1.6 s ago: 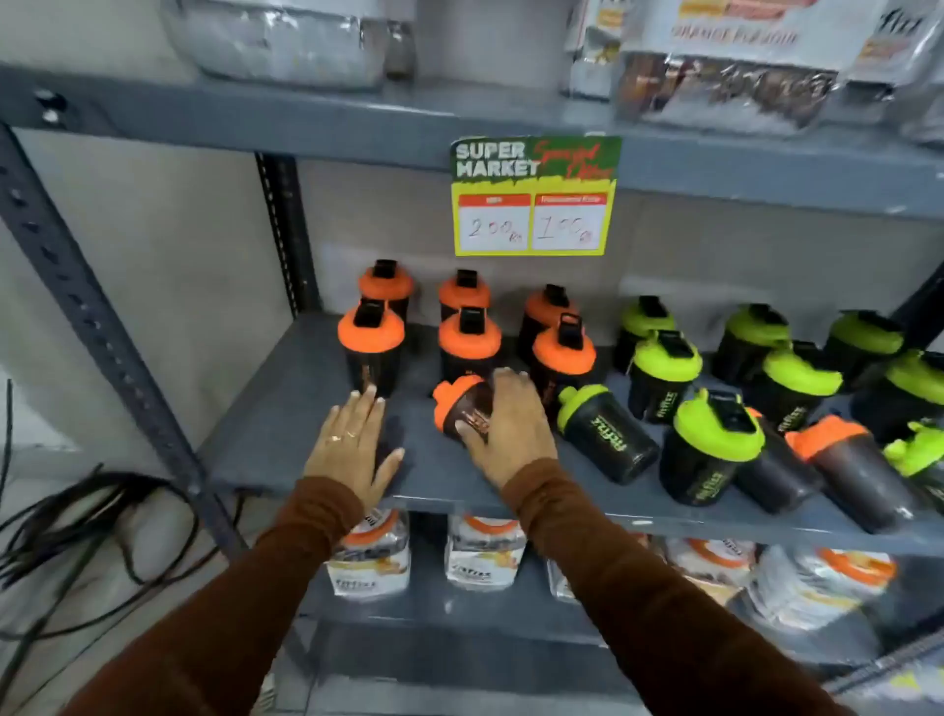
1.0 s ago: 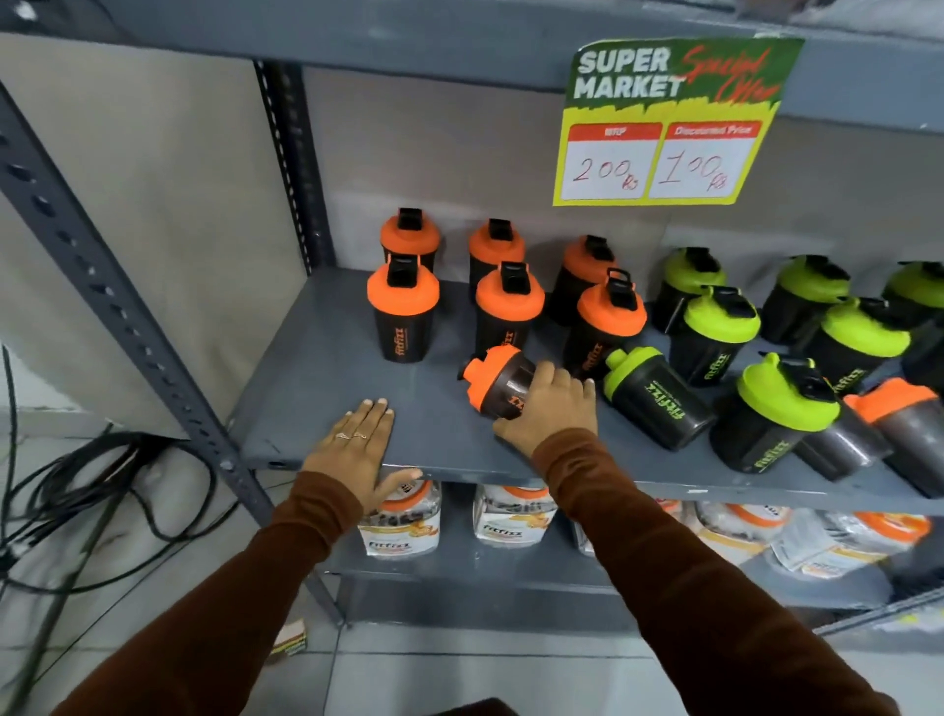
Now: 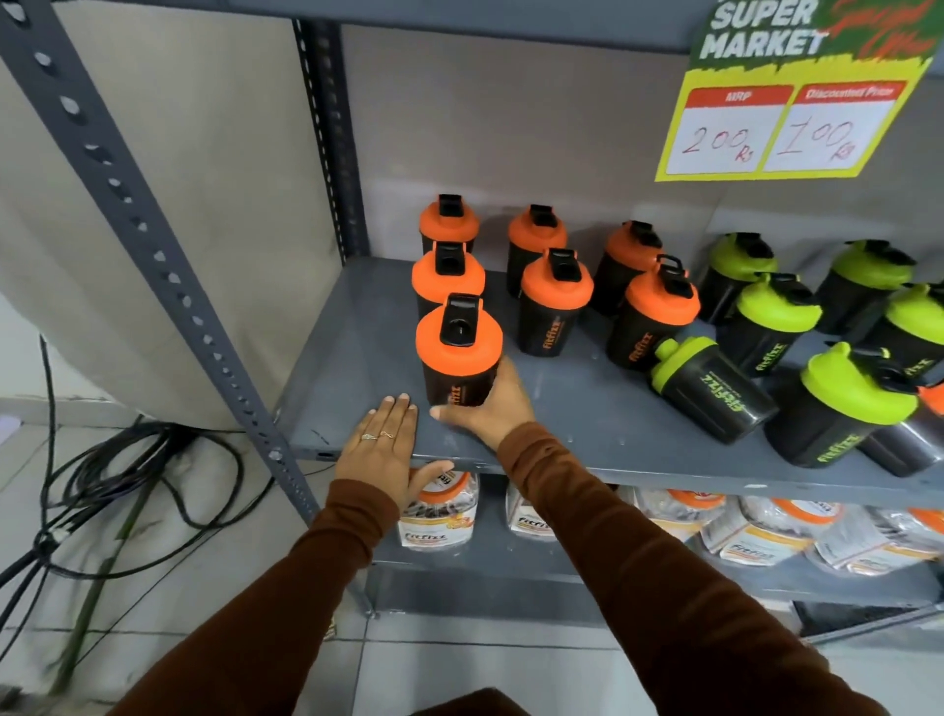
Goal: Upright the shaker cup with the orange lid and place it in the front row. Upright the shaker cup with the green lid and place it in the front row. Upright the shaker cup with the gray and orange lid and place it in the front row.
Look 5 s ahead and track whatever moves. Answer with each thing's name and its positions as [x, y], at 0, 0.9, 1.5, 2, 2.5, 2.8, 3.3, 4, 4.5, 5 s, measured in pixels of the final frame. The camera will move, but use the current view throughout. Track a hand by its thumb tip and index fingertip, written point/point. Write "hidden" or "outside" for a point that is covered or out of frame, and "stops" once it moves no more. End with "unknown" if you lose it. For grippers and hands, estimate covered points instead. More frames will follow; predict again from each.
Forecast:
shaker cup with green lid: [712, 390] [709, 377] [707, 379] [725, 370] [737, 388] stops
gray shaker cup with orange lid: [910, 435] [910, 435] [910, 435] [910, 435] [910, 435] [910, 435] [860, 386] outside [645, 394] [582, 376]
left hand: [447, 446]/[398, 438] [596, 465]/[546, 461] [624, 447]/[571, 437] [648, 455]/[593, 464] [654, 462]/[593, 461] [687, 468]/[610, 462] [699, 467]/[613, 453] [616, 476]/[587, 432] [546, 487]/[518, 469] [539, 481]/[518, 467]
right hand: [428, 414]/[476, 354] [687, 406]/[725, 380] [705, 403]/[730, 365] [689, 397]/[755, 360] [730, 447]/[763, 417] [892, 453]/[928, 439] [849, 431]/[899, 392] [870, 451]/outside [608, 427]/[653, 374] [576, 419]/[593, 361]

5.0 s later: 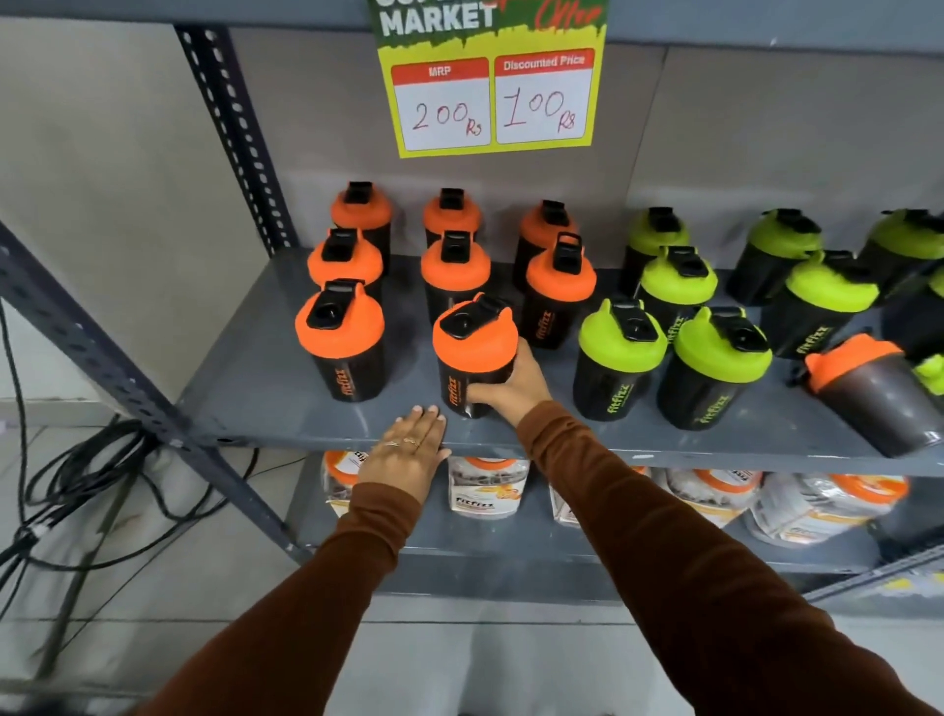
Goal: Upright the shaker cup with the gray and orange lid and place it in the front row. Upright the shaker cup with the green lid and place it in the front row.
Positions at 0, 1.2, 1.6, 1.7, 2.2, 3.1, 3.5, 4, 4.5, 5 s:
shaker cup with green lid: [617, 360] [617, 360] [617, 360] [617, 360] [617, 360] [617, 355] [644, 388] [845, 401] [860, 359] [873, 365]
gray shaker cup with orange lid: [876, 393] [888, 383] [864, 329] [768, 342] [532, 386] stops
left hand: [436, 459]/[424, 447] [640, 466]/[658, 432] [597, 476]/[568, 444] [557, 477]/[519, 445] [463, 457]/[425, 444] [469, 462]/[427, 446] [496, 451]/[435, 440] [506, 442]/[444, 435] [573, 493]/[529, 467] [786, 477]/[750, 445]
right hand: [460, 397]/[489, 340] [865, 398]/[930, 354] [804, 362]/[929, 302] [721, 390]/[821, 300] [508, 423]/[553, 351] [577, 376]/[651, 347] [601, 415]/[664, 375] [792, 413]/[852, 384] [798, 368]/[872, 355] [858, 423]/[925, 367]

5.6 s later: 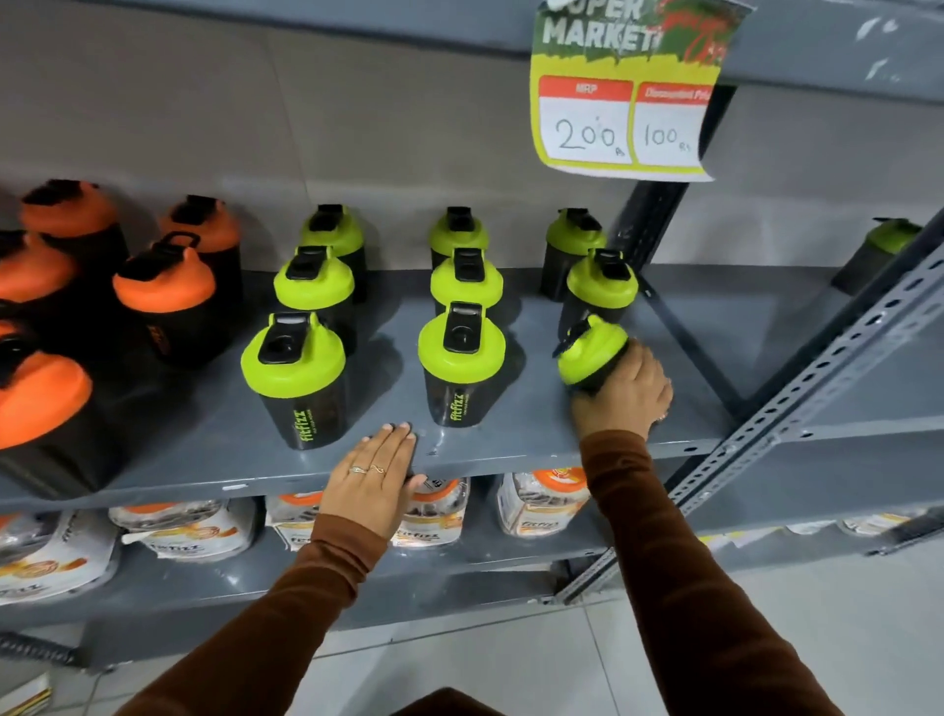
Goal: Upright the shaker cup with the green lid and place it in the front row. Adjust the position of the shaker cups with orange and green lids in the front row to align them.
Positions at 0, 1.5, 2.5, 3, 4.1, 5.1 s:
shaker cup with green lid: [462, 365] [466, 371] [478, 379] stops
shaker cup with green lid: [605, 362] [632, 368] [635, 374] [640, 374] [641, 375] [630, 376]
left hand: [419, 456]/[402, 444] [488, 427]/[439, 383] [493, 443]/[450, 398] [496, 442]/[452, 398] [497, 436]/[452, 394] [218, 455]/[215, 443]
right hand: [581, 388]/[622, 347] [591, 409]/[637, 388] [590, 422]/[645, 393] [593, 426]/[642, 398] [597, 422]/[639, 396] [281, 442]/[348, 375]

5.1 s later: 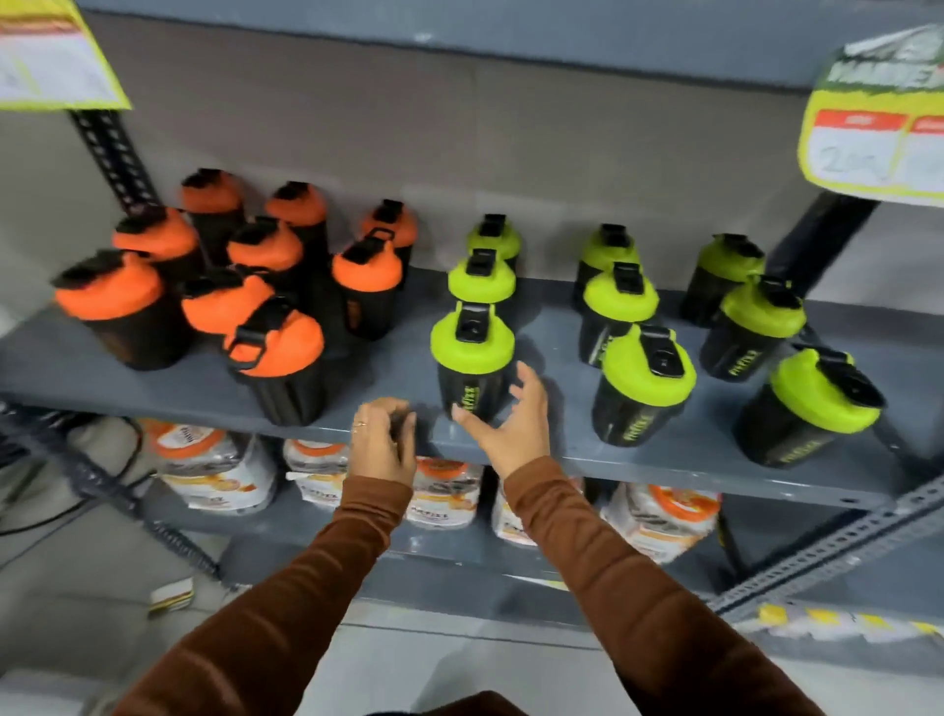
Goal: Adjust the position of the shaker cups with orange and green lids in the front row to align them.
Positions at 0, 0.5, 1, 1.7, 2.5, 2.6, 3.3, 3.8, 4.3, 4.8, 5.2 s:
gray shaker cup with orange lid: [280, 362] [300, 361] [369, 355] [364, 338] [366, 342] [364, 343] [361, 348] stops
left hand: [408, 413]/[405, 403] [332, 396]/[250, 381] [377, 395]/[328, 353] [396, 364]/[316, 338] [391, 382]/[336, 348] [388, 385]/[340, 356] [370, 407]/[341, 369] [366, 411]/[340, 378] [366, 423]/[341, 375] [363, 414]/[341, 374] [362, 415]/[341, 375]
right hand: [454, 413]/[512, 365] [443, 398]/[517, 370] [452, 401]/[519, 368] [450, 403]/[514, 369] [450, 405]/[517, 373] [448, 410]/[514, 375] [449, 414]/[501, 386] [446, 417]/[495, 393] [444, 433]/[505, 381] [448, 425]/[490, 398] [446, 425]/[490, 400]

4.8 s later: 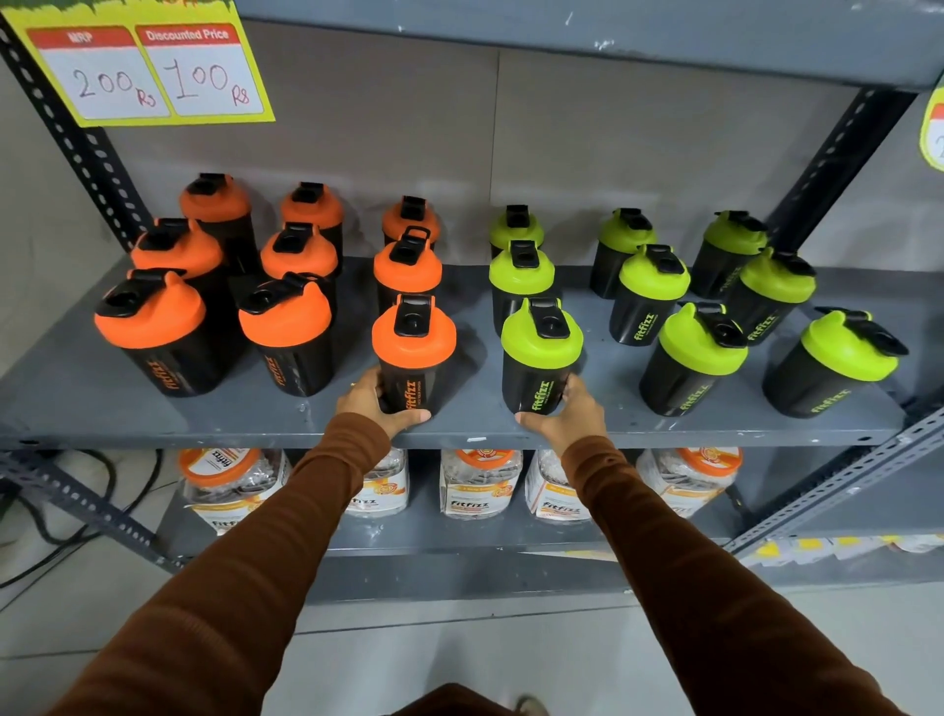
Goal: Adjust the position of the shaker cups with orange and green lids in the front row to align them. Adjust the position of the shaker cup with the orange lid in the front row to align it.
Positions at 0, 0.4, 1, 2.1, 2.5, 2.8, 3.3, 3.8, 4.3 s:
shaker cup with orange lid: [159, 334] [159, 334] [159, 334] [159, 334] [171, 333] [160, 342] [155, 349] [151, 353] [148, 353]
left hand: [430, 415]/[394, 377] [429, 416]/[394, 378] [428, 416]/[393, 380] [198, 383]/[98, 353] [204, 390]/[173, 355] [196, 401]/[159, 365] [181, 413]/[160, 374] [171, 427]/[157, 375] [160, 403]/[151, 364]
right hand: [514, 415]/[546, 385] [512, 416]/[547, 386] [515, 417]/[547, 385] [257, 390]/[342, 336] [274, 384]/[339, 346] [280, 401]/[323, 360] [268, 411]/[319, 370] [268, 419]/[320, 370] [265, 408]/[315, 370]

